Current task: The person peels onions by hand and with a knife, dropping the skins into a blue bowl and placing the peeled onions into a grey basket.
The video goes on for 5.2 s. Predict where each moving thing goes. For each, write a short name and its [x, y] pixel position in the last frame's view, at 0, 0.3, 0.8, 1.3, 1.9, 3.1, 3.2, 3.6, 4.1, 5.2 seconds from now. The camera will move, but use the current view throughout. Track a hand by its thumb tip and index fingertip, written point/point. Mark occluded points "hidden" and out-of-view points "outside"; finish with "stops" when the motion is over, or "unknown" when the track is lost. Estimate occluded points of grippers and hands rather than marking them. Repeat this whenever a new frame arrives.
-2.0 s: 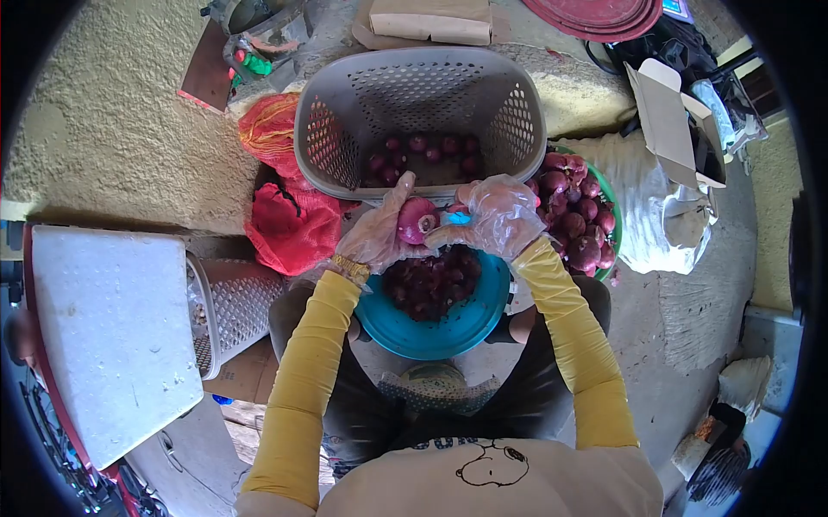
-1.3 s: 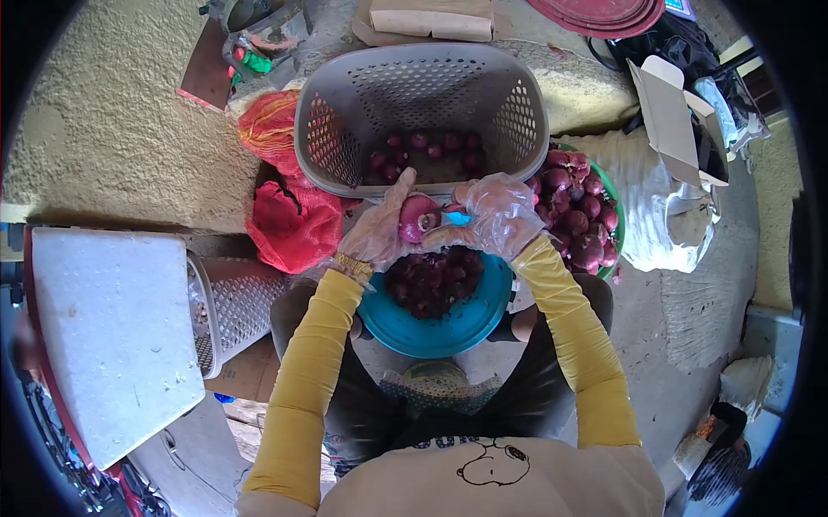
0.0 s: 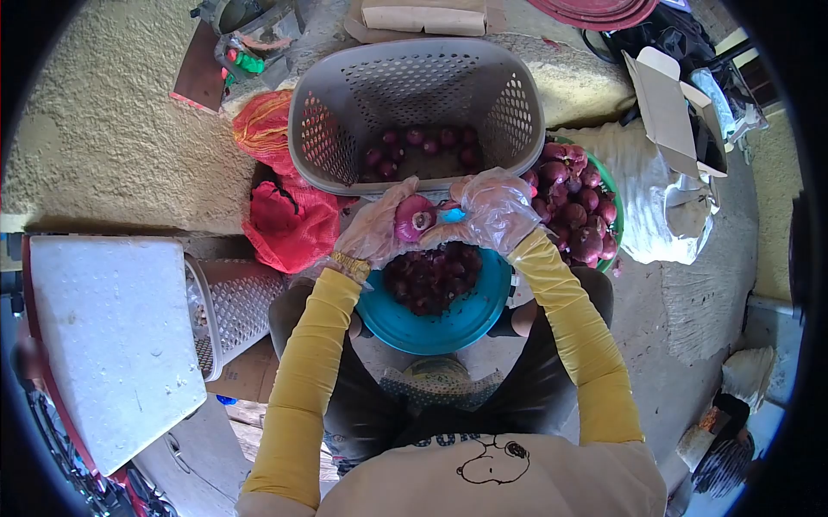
red onion: [414, 217] [414, 214] [412, 208] [415, 196] [412, 191] [405, 185] [409, 185] [411, 188] [406, 182] [405, 180]
small paring knife: [448, 206] [449, 203] [447, 200] [451, 191] [449, 188] [445, 184] stops
left hand: [406, 182]/[417, 189] [404, 179]/[419, 185] [421, 222]/[411, 176] [414, 178]/[426, 176] [388, 162]/[422, 163] [385, 159]/[410, 155] [391, 156]/[417, 157] [404, 162]/[426, 163] [388, 154]/[412, 144] [387, 155]/[405, 145]
right hand: [443, 229]/[465, 200] [435, 235]/[468, 199] [429, 234]/[460, 199] [429, 224]/[470, 190] [426, 220]/[466, 192] [420, 217]/[465, 185] [423, 217]/[468, 186] [428, 214]/[467, 188] [421, 212]/[463, 183] [416, 210]/[449, 185]

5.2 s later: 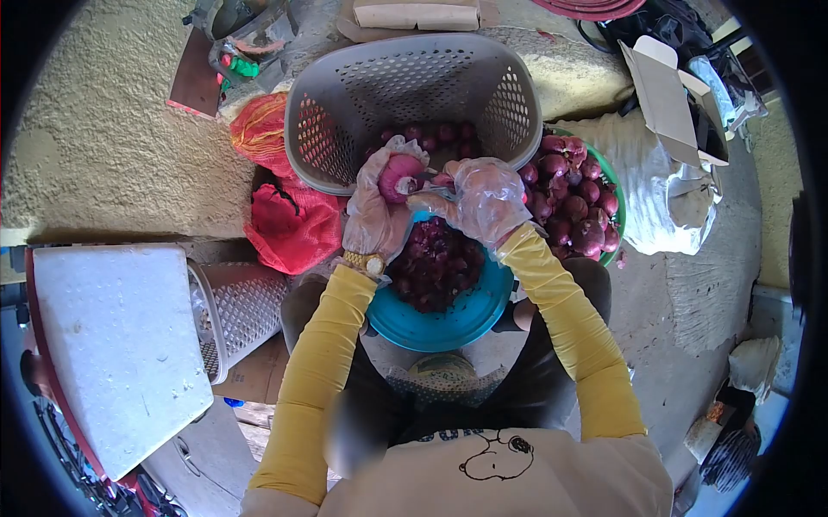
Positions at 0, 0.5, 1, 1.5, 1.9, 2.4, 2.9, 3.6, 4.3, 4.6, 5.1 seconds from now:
small paring knife: [437, 181] [443, 178] [441, 176] [442, 179] [439, 183] [439, 186] [431, 222] [448, 190] [437, 224] [433, 224] hidden
left hand: [382, 154]/[400, 143] [389, 152]/[418, 147] [382, 152]/[401, 137] [387, 147]/[413, 141] [374, 151]/[396, 142] [378, 152]/[399, 149] [369, 148]/[390, 143] [382, 154]/[415, 158] [375, 156]/[408, 169] [367, 155]/[402, 169] [357, 150]/[403, 160]
right hand: [412, 208]/[446, 182] [419, 204]/[460, 176] [416, 204]/[455, 178] [416, 206]/[460, 183] [408, 207]/[442, 183] [412, 198]/[426, 195] [418, 247]/[440, 218] [426, 223]/[463, 182] [427, 248]/[447, 220] [427, 254]/[442, 225] [432, 198]/[418, 180]

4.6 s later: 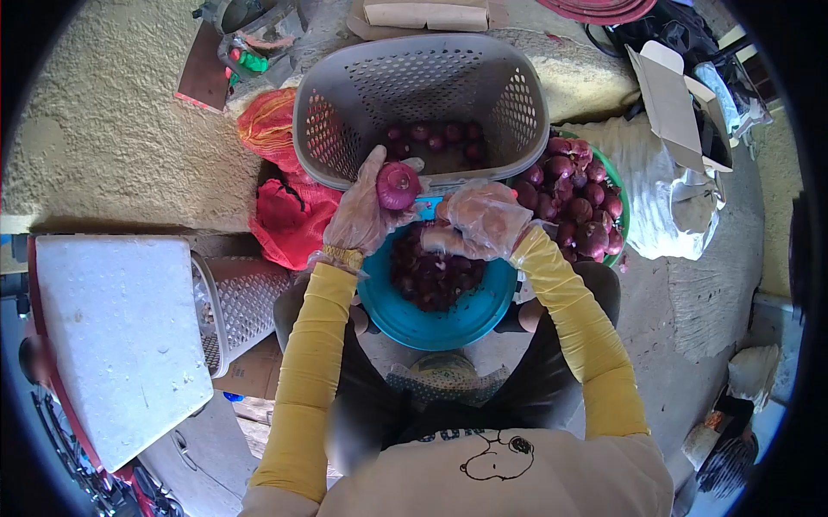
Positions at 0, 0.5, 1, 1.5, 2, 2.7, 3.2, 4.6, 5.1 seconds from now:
red onion: [397, 186] [394, 178] [399, 176] [400, 176] [403, 186] [407, 202] [406, 201] [411, 186] [420, 203]
small paring knife: [440, 221] hidden hidden hidden hidden hidden hidden [442, 179] [457, 189]
left hand: [376, 151]/[410, 166] [367, 146]/[411, 157] [368, 144]/[406, 149] [368, 144]/[409, 148] [382, 144]/[409, 153] [398, 159]/[425, 183] [397, 159]/[424, 183] [393, 155]/[418, 160] [413, 165]/[436, 181]
right hand: [433, 251]/[449, 223] [441, 195]/[426, 177] [431, 199]/[425, 163] [431, 197]/[429, 165] [437, 205]/[424, 169] [443, 217]/[411, 193] [440, 220]/[417, 188] [449, 189]/[451, 194] [442, 223]/[461, 185]

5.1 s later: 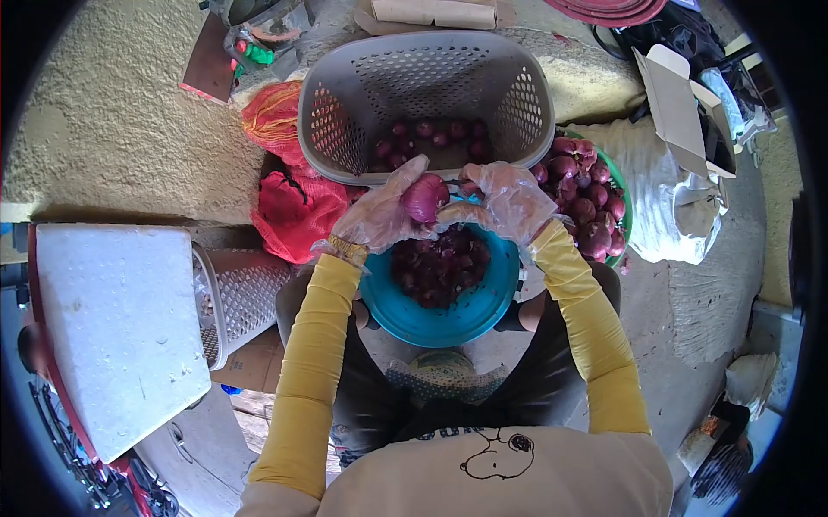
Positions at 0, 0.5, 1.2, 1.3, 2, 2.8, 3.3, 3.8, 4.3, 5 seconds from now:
small paring knife: [462, 185] [461, 183] [454, 202] stops
left hand: [418, 160]/[440, 176] [410, 151]/[442, 160] [420, 159]/[440, 186] [419, 158]/[440, 188] [419, 196]/[429, 176] [417, 192]/[421, 178] [415, 206]/[431, 171] [421, 204]/[429, 165] [418, 202]/[428, 166] [427, 201]/[433, 164]
right hand: [446, 218]/[465, 181] [447, 215]/[465, 183] [442, 223]/[453, 198] [444, 224]/[456, 200] [440, 229]/[454, 203] [440, 236]/[459, 208] [446, 228]/[449, 199] [443, 230]/[456, 210] [437, 232]/[457, 202] [441, 227]/[456, 203]

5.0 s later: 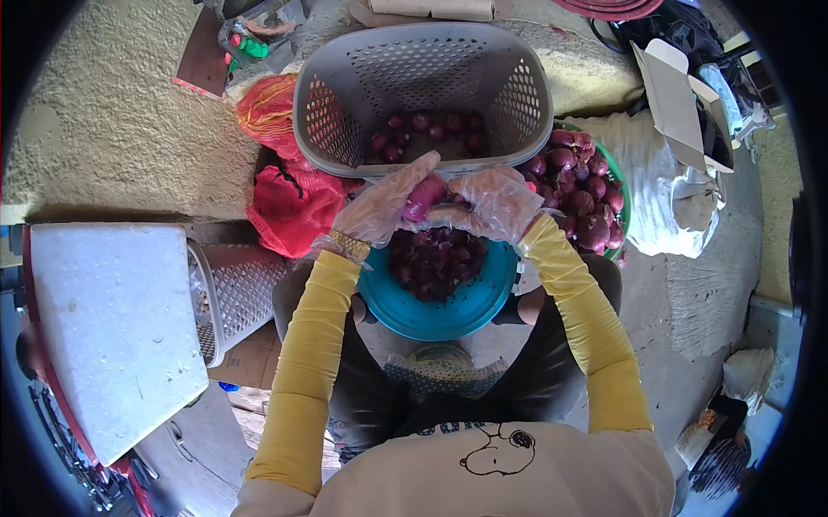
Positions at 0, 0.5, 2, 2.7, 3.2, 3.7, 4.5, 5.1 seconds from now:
red onion: [423, 198] [415, 183] [397, 159] [398, 158] [397, 158] [400, 172] [403, 179] [402, 184]
left hand: [425, 193]/[431, 156] [413, 151]/[429, 162] [370, 132]/[399, 121] [371, 134]/[396, 122] [371, 134]/[397, 124] [380, 137]/[412, 144] [387, 135]/[418, 152] [409, 164]/[409, 154]
right hand: [440, 219]/[454, 195] [436, 232]/[452, 205] [419, 182]/[418, 136] [421, 181]/[418, 134] [421, 182]/[416, 140] [426, 190]/[411, 150] [428, 195]/[410, 163] [445, 185]/[435, 180]

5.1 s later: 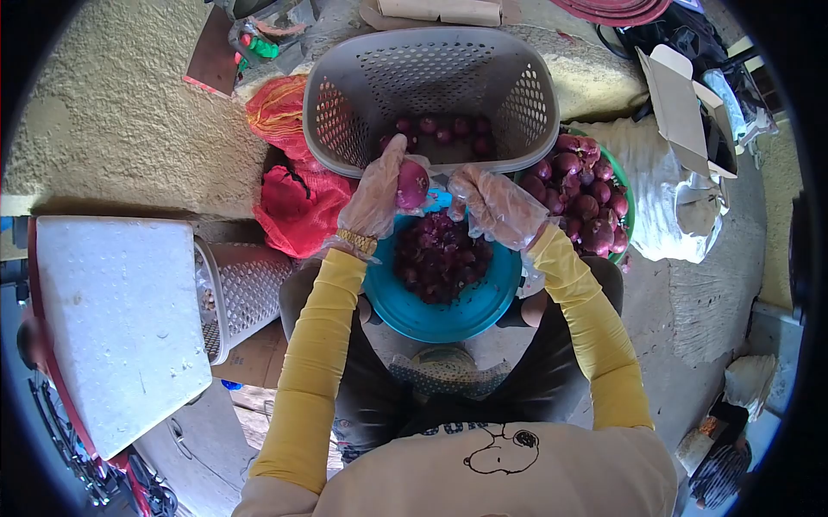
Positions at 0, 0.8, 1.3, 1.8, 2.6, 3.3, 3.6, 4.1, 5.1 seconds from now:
red onion: [411, 185] [425, 194] [430, 210] [431, 210] [435, 204] [435, 195] [432, 195] [435, 199] [437, 209]
small paring knife: [454, 209] [466, 185] [463, 202] [463, 204] [465, 200] [466, 202] [465, 208] [468, 198] [467, 204]
left hand: [418, 165]/[418, 156] [418, 157]/[439, 167] [432, 211]/[441, 172] [420, 214]/[444, 174] [429, 206]/[445, 173] [427, 198]/[441, 166] [428, 189]/[443, 167] [430, 188]/[446, 183] [441, 205]/[454, 179]
right hand: [454, 187]/[444, 182] [458, 206]/[459, 180] [455, 232]/[465, 197] [452, 233]/[466, 199] [448, 228]/[460, 194] [449, 223]/[463, 202] [450, 239]/[477, 206] [447, 226]/[476, 194] [447, 237]/[468, 202]

